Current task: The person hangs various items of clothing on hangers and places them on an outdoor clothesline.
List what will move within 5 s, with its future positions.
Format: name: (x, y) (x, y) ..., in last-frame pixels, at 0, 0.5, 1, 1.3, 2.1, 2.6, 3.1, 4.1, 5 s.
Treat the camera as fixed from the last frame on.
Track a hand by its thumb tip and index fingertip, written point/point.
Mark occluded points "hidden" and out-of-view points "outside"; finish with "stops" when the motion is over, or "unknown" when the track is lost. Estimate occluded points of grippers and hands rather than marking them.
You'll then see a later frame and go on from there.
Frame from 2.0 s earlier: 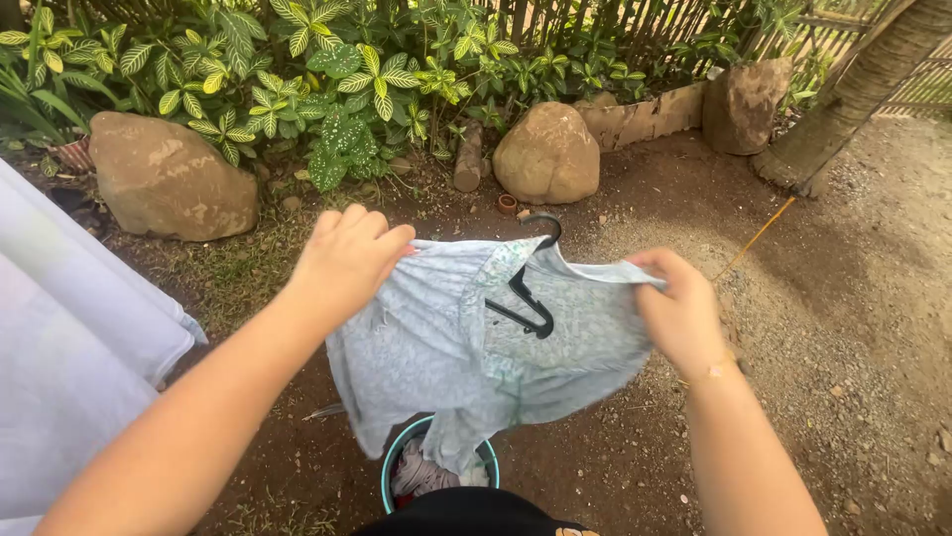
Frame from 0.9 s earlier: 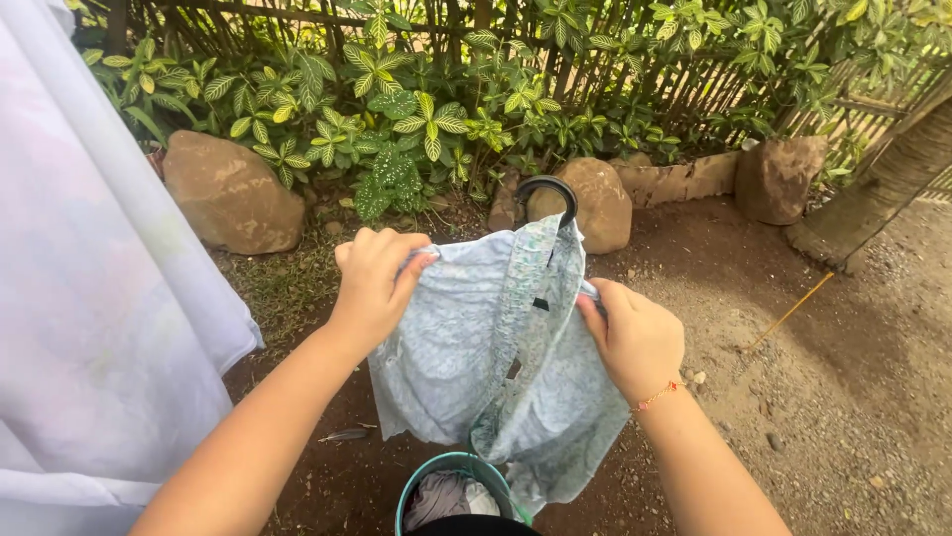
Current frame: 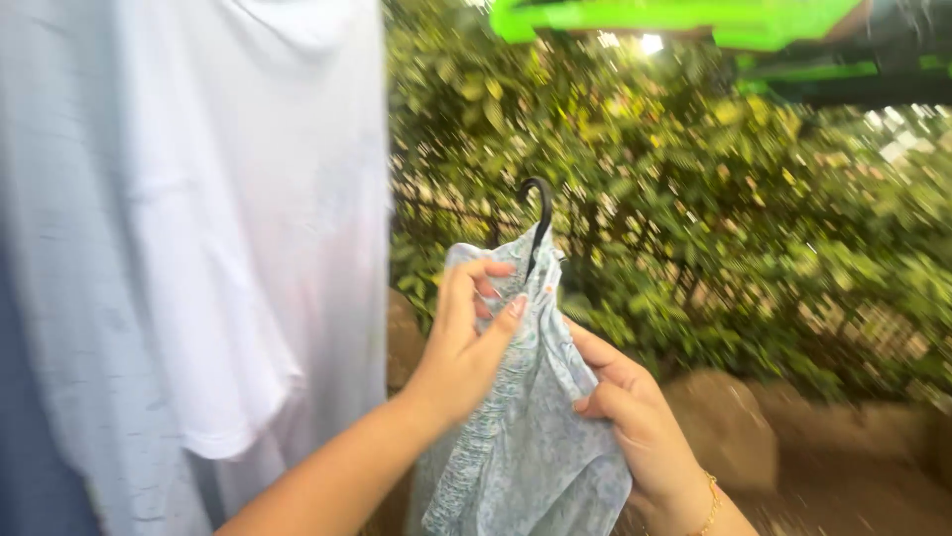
light blue floral garment: (521, 417) (452, 305) (359, 167) (345, 155) (274, 131) (246, 119) (245, 119) outside outside
black plastic hanger: (537, 238) outside outside outside outside outside outside hidden hidden
left hand: (518, 312)/(504, 271) (525, 236)/(485, 150) (388, 25)/outside outside outside outside outside (495, 442)/(479, 375) outside
right hand: (580, 409)/(536, 323) (501, 173)/(472, 109) outside outside outside outside (331, 11)/outside (546, 449)/(562, 374) outside

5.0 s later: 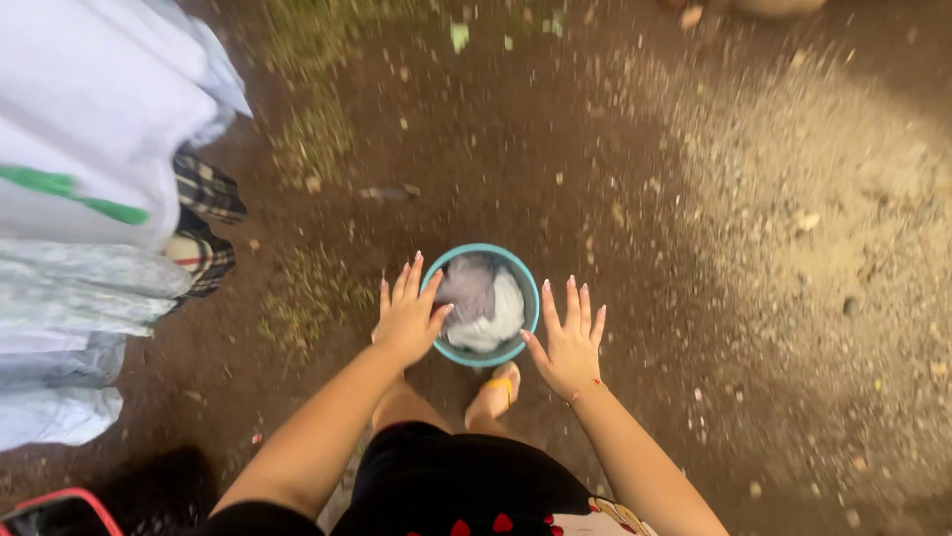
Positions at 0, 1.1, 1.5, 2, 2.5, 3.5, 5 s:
mauve drawstring shorts: (469, 286) (462, 251) (439, 254) (421, 310) (533, 311) (555, 267) (527, 331)
left hand: (449, 309)/(438, 271) (457, 293)/(456, 289) (449, 298)/(448, 299) (410, 322)/(425, 288) (549, 354)/(563, 320) (445, 230)/(462, 212) (542, 313)/(570, 316)
right hand: (522, 334)/(547, 285) (479, 331)/(502, 298) (474, 338)/(485, 298) (449, 336)/(458, 315) (432, 282)/(436, 259) (597, 302)/(553, 220) (624, 335)/(605, 333)

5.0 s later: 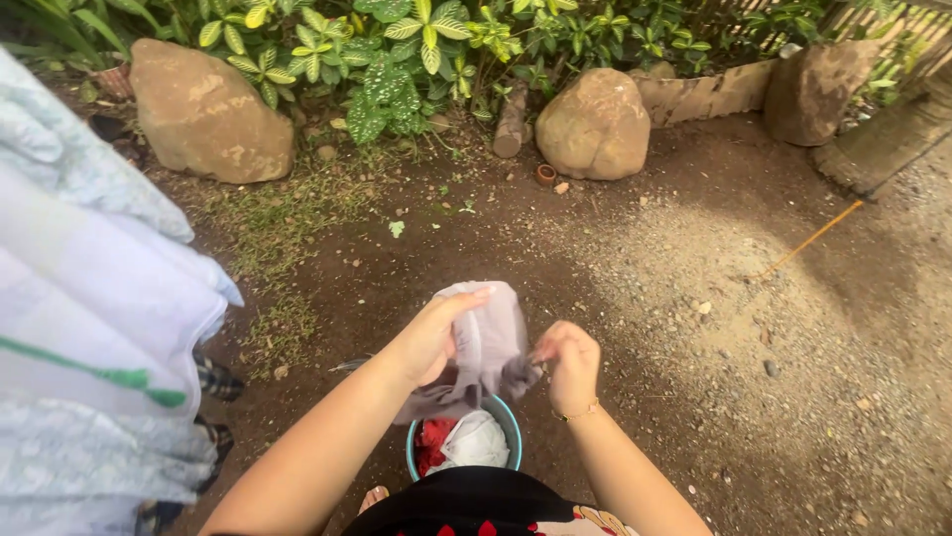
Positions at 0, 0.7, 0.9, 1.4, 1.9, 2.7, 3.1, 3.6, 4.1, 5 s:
mauve drawstring shorts: (479, 345) (470, 343) (473, 296) (463, 317) (454, 342) (435, 324) (445, 338) (437, 324) (367, 286) outside
left hand: (478, 295)/(497, 299) (504, 280)/(524, 302) (514, 291)/(533, 309) (428, 341)/(443, 313) (376, 351)/(353, 314) (320, 294)/(319, 277) (308, 300)/(330, 281) (357, 268)/(333, 214) (388, 240)/(369, 158) unknown
right hand: (551, 343)/(538, 346) (478, 333)/(514, 279) (480, 324)/(532, 262) (502, 265)/(484, 250) (513, 281)/(545, 253) (575, 280)/(572, 276) (575, 290)/(580, 291) (536, 302)/(532, 307) (512, 115)/(529, 99) unknown

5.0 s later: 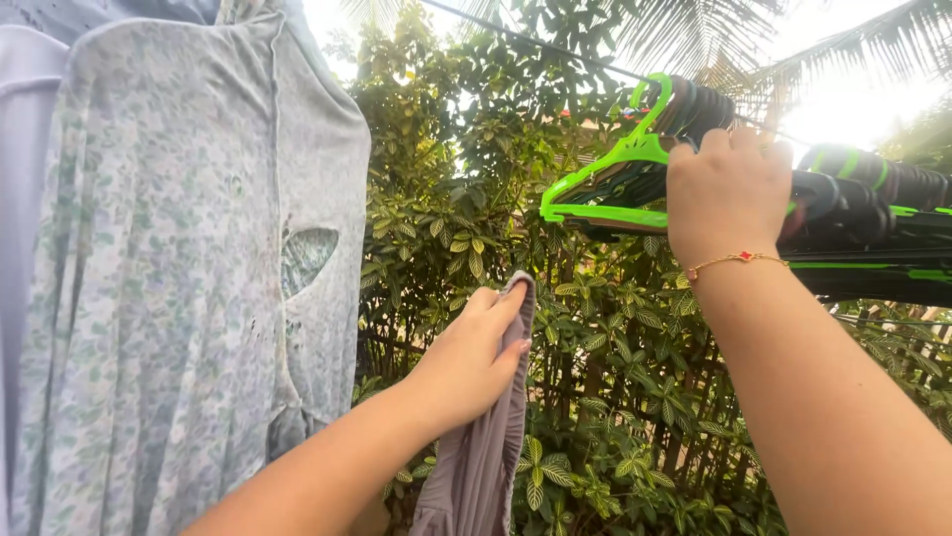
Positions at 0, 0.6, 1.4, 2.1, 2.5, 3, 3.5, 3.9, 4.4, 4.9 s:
mauve drawstring shorts: (483, 439) (481, 411) (465, 470) outside outside outside outside outside outside outside
bright green plastic hanger: (640, 167) (631, 162) (607, 184) (560, 389) (583, 461) outside outside outside outside outside
left hand: (521, 346)/(518, 285) (523, 305)/(515, 251) (530, 337)/(504, 300) (523, 438)/(524, 433) (520, 454)/(522, 451) (499, 433)/(529, 454) (443, 464)/(454, 470) outside/(449, 534) outside outside
right hand: (691, 176)/(693, 175) (677, 191)/(682, 188) (635, 243)/(645, 212) (560, 477)/(553, 456) (577, 523)/(558, 533) outside outside outside outside outside

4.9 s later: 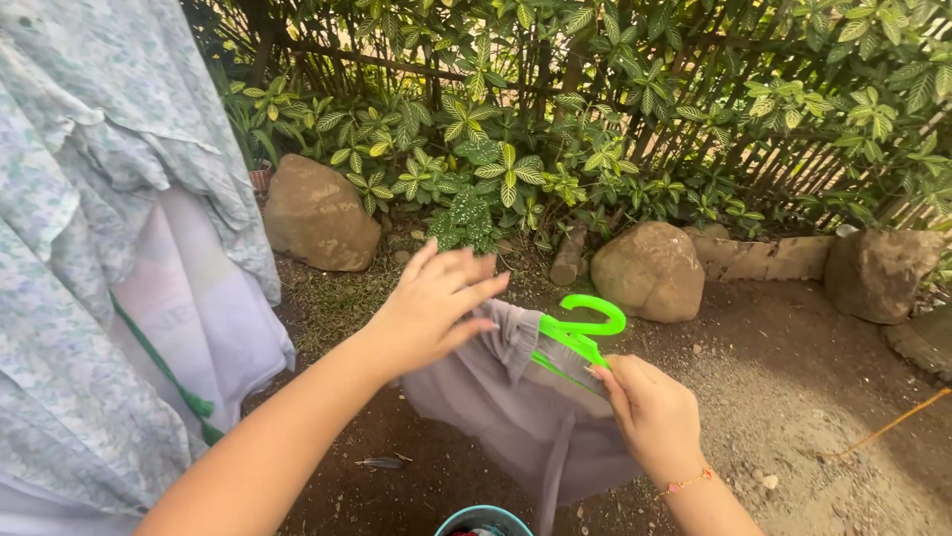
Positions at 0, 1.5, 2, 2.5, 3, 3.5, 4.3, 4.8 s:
mauve drawstring shorts: (521, 409) (448, 369) (448, 395) (464, 367) (464, 360) (462, 395) (463, 387) (438, 401)
bright green plastic hanger: (568, 342) (448, 302) (475, 301) (513, 284) (547, 286) (542, 310) (484, 294) (423, 263)
left hand: (488, 323)/(502, 288) (384, 324)/(376, 310) (336, 297)/(340, 283) (396, 319)/(380, 277) (328, 253)/(338, 242) (429, 315)/(420, 301) (458, 348)/(428, 329) (406, 302)/(384, 289)
right hand: (599, 373)/(604, 368) (523, 344)/(529, 307) (571, 328)/(563, 307) (584, 317)/(579, 297) (609, 321)/(607, 301) (574, 333)/(579, 299) (510, 338)/(502, 327) (470, 348)/(438, 324)

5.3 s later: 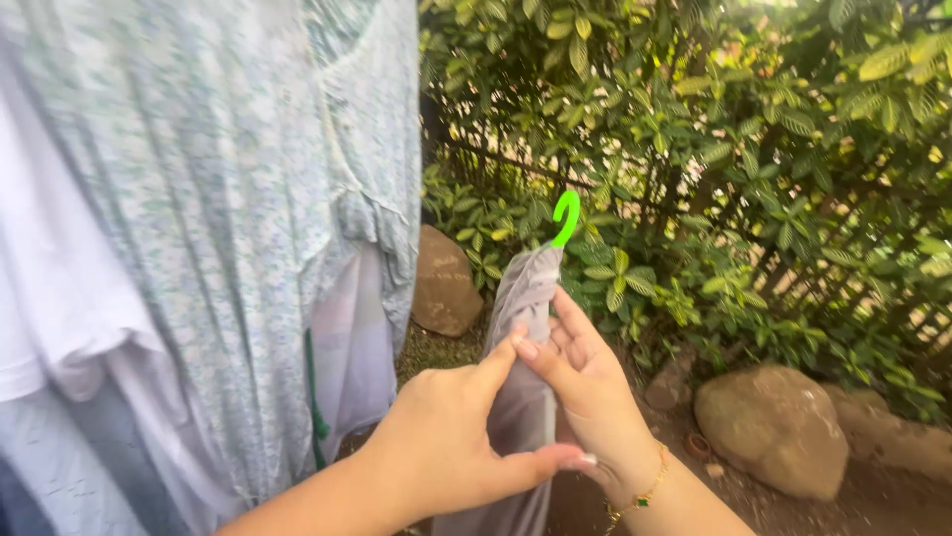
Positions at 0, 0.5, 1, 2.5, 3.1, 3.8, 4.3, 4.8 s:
mauve drawstring shorts: (513, 395) (385, 314) (322, 106) (288, 58) (266, 40) (266, 40) hidden hidden
bright green plastic hanger: (558, 250) outside outside outside hidden hidden hidden hidden
left hand: (571, 464)/(520, 338) (400, 193)/(408, 121) outside outside (337, 314)/(290, 224) (520, 481)/(508, 413) outside outside
right hand: (523, 346)/(538, 289) (411, 93)/(409, 78) outside outside (431, 289)/(459, 217) (539, 473)/(570, 409) outside outside

